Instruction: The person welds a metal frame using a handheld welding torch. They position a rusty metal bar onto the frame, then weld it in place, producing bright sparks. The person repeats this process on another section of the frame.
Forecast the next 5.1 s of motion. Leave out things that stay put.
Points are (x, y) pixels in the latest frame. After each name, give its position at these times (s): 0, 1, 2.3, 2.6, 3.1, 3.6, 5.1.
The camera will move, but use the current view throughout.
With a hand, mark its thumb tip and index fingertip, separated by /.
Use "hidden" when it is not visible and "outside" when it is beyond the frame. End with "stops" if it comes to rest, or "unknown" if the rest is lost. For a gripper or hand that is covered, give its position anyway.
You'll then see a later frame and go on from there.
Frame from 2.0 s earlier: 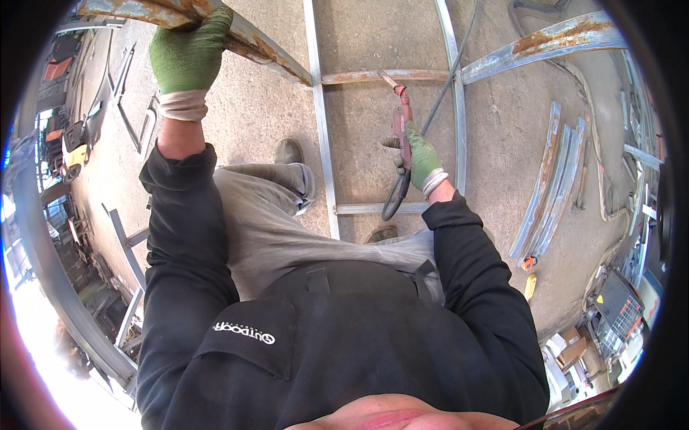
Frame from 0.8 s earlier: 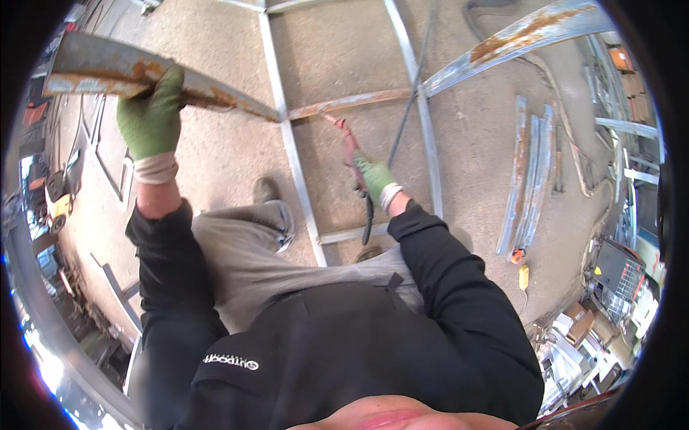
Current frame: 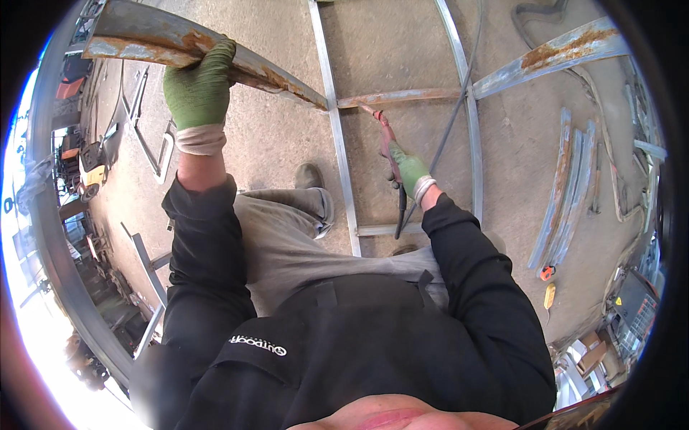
red welding torch: (389, 140) (349, 125) (350, 126) (351, 124) (350, 123) (352, 124) (352, 134)
left hand: (229, 41)/(223, 39) (223, 44)/(215, 43) (219, 52)/(215, 49) (224, 51)/(212, 47) (223, 53)/(211, 45) (221, 56)/(208, 53) (222, 54)/(215, 48)
right hand: (390, 144)/(385, 153) (350, 126)/(348, 143) (351, 124)/(348, 136) (351, 124)/(347, 136) (350, 122)/(350, 141) (351, 123)/(349, 136) (353, 133)/(356, 151)

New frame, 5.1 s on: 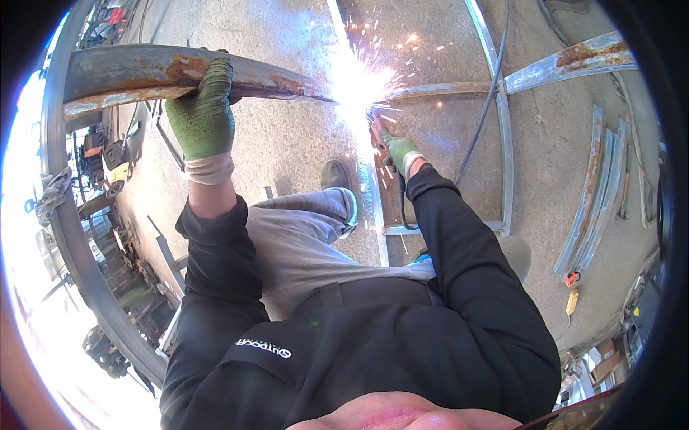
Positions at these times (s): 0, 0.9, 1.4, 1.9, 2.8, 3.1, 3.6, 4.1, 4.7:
red welding torch: (378, 130) (378, 128) (379, 125) (439, 136) (517, 161) (521, 164) (520, 164) (516, 158) (525, 160)
rusty rectangular metal bar: (215, 74) (219, 74) (213, 76) (192, 78) (212, 84) (210, 77) (203, 84) (196, 89) (211, 77)
left hand: (223, 63)/(217, 55) (223, 62)/(220, 56) (228, 59)/(225, 57) (234, 64)/(231, 59) (236, 57)/(229, 54) (238, 52)/(228, 46) (245, 53)/(233, 53) (235, 48)/(225, 40) (253, 61)/(240, 57)
right hand: (379, 129)/(382, 148) (379, 129)/(378, 144) (381, 123)/(379, 144) (440, 139)/(433, 145) (520, 155)/(510, 150) (526, 158)/(515, 155) (526, 158)/(516, 157) (523, 153)/(512, 155) (533, 154)/(520, 152)

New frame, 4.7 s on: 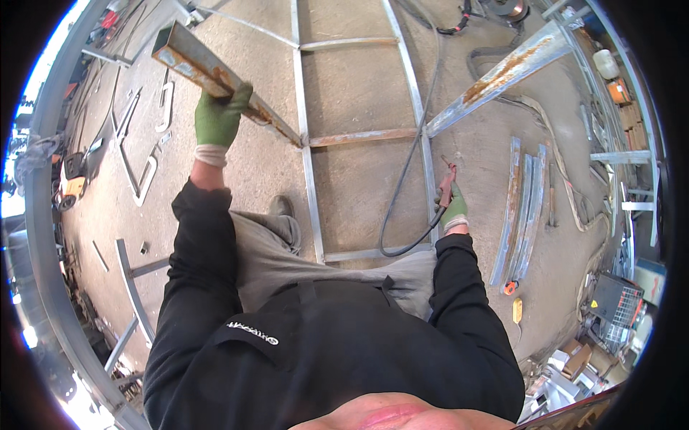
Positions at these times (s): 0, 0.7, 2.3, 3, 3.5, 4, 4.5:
red welding torch: (447, 187) (453, 187) (462, 179) (454, 185) stops
left hand: (248, 90)/(235, 86) (330, 235)/(330, 210) (306, 166)/(297, 141) (340, 203)/(342, 180) (340, 228)/(339, 216) (282, 274)/(287, 255) (206, 242)/(212, 220)
right hand: (453, 182)/(443, 184) (457, 188)/(449, 191) (463, 196)/(456, 199) (461, 202)/(455, 206) (414, 229)/(409, 236) (411, 257)/(410, 260) (458, 278)/(449, 280)

